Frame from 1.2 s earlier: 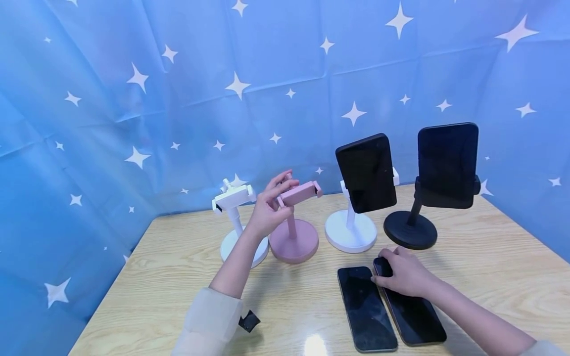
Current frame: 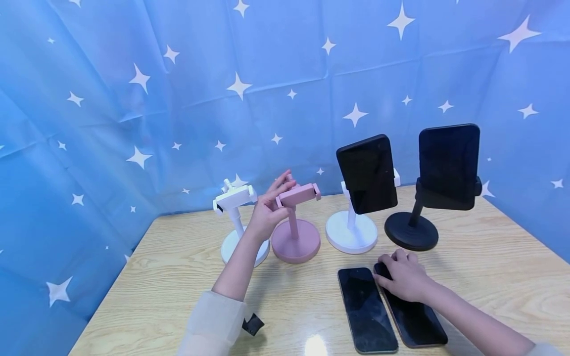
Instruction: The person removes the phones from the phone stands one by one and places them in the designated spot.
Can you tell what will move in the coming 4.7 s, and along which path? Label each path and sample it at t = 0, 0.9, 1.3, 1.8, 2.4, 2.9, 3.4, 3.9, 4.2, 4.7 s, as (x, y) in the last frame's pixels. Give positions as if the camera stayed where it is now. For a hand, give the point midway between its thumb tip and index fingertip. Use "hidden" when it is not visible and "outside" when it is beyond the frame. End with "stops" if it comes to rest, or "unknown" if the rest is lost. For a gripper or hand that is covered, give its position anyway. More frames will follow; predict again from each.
pink phone stand: (293, 225) (296, 225) (304, 222) stops
black phone with purple edge: (411, 304) (413, 304) (428, 313) stops
white phone stand: (351, 215) (351, 215) (351, 215) (351, 215) (353, 216) (354, 216) (356, 220) (356, 231) (343, 250) (317, 278)
large black phone: (368, 174) (368, 174) (368, 174) (368, 174) (368, 174) (368, 175) (370, 180) (370, 186) (355, 201) (324, 229)
left hand: (299, 197) (297, 197) (300, 222) (353, 204) (358, 183) (357, 183) (357, 187) (356, 195) (342, 212) (314, 245)
right hand: (384, 271) (387, 276) (392, 259) (407, 201) (403, 175) (402, 176) (404, 184) (408, 193) (398, 210) (365, 237)

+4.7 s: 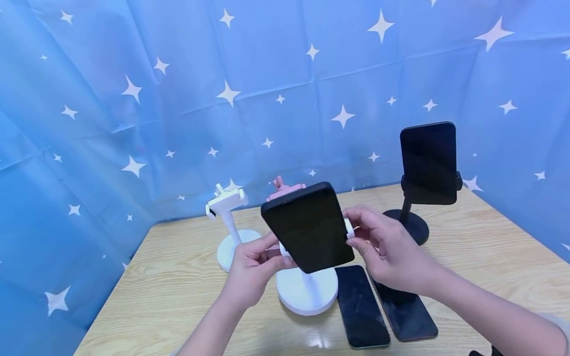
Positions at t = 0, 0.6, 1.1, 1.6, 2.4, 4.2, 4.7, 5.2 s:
white phone stand: (307, 276) (304, 291) (304, 295) (305, 296) hidden (291, 312) (287, 315) (277, 309)
large black phone: (309, 227) (303, 244) (300, 254) (298, 254) (287, 244) (280, 251) (279, 256) (290, 260)
left hand: (301, 243) (295, 263) (292, 272) (289, 260) unknown
right hand: (349, 233) (342, 247) (340, 254) (333, 247) (266, 238) (265, 248) (268, 260) unknown

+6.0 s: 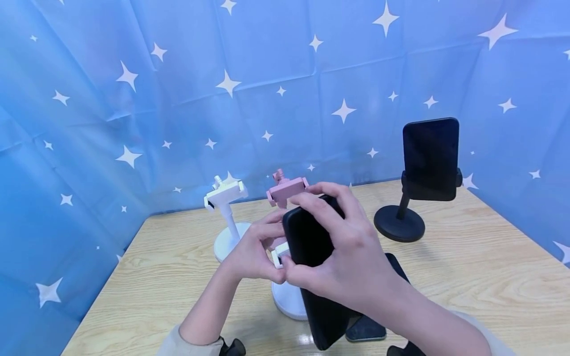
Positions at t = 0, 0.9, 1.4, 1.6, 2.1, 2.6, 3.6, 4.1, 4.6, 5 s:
white phone stand: (289, 289) (330, 225) (347, 213) (347, 210) (341, 212) stops
large black phone: (321, 267) (439, 304) (454, 300) (455, 299) (450, 297) (443, 292) stops
left hand: (307, 252) (342, 208) (371, 192) (374, 191) (370, 190) (371, 181) (368, 179) (362, 179) (361, 177) (357, 180)
right hand: (296, 232) (405, 255) (421, 259) (421, 259) (418, 259) (411, 258) (411, 256) (411, 257) (412, 258) (417, 257)

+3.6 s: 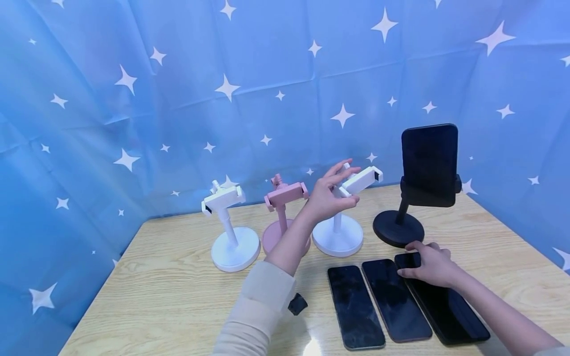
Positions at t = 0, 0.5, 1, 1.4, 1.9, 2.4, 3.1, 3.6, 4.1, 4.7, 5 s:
black phone stand: (403, 212) (403, 212) (403, 212) (403, 212) (403, 212) (403, 212) (406, 214) (410, 218) (403, 235) (346, 264) (319, 275)
black phone with rounded corners: (429, 165) (429, 165) (429, 165) (429, 165) (429, 165) (429, 165) (430, 165) (433, 170) (438, 171) (373, 199) (335, 213)
left hand: (367, 184) (361, 184) (360, 182) (356, 185) (370, 207) (407, 197) (414, 182) (419, 188) (418, 199) (356, 229) (324, 244)
right hand: (410, 261) (411, 263) (412, 264) (417, 262) (434, 257) (459, 206) (462, 179) (466, 183) (478, 188) (412, 213) (373, 224)

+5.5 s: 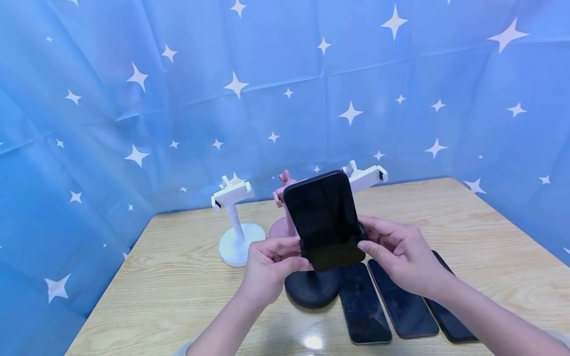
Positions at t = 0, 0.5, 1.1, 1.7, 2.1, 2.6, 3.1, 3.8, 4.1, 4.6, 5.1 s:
black phone stand: (313, 277) (308, 282) (309, 286) (309, 289) (307, 292) (303, 292) stops
black phone with rounded corners: (325, 221) (321, 225) (320, 234) (317, 237) (315, 235) (311, 230) (312, 232) (312, 230) (311, 230) (312, 234) (314, 237)
left hand: (314, 251) (309, 256) (306, 263) (309, 249) (325, 240) (325, 246) (319, 260) (320, 261) (320, 262) (321, 265) (321, 267)
right hand: (361, 231) (356, 236) (355, 243) (356, 237) (322, 212) (289, 216) (297, 216) (296, 212) (295, 213) (296, 218) (298, 219)

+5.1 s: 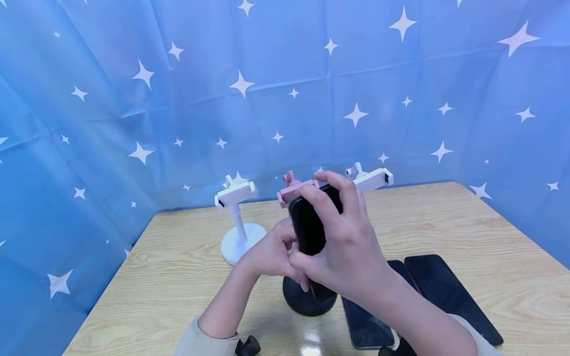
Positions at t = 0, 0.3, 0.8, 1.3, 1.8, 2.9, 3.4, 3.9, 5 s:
black phone stand: (305, 294) (303, 294) (302, 294) (303, 292) (309, 272) (384, 243) (420, 228) stops
black phone with rounded corners: (320, 238) (319, 243) (321, 250) (329, 257) (379, 246) (516, 303) (512, 304) (507, 299) (501, 298)
left hand: (325, 269) (327, 263) (324, 261) (328, 257) (332, 250) (425, 216) (471, 205) (468, 205) (465, 188)
right hand: (303, 220) (301, 223) (299, 226) (303, 228) (358, 210) (478, 264) (478, 268) (476, 269) (470, 264)

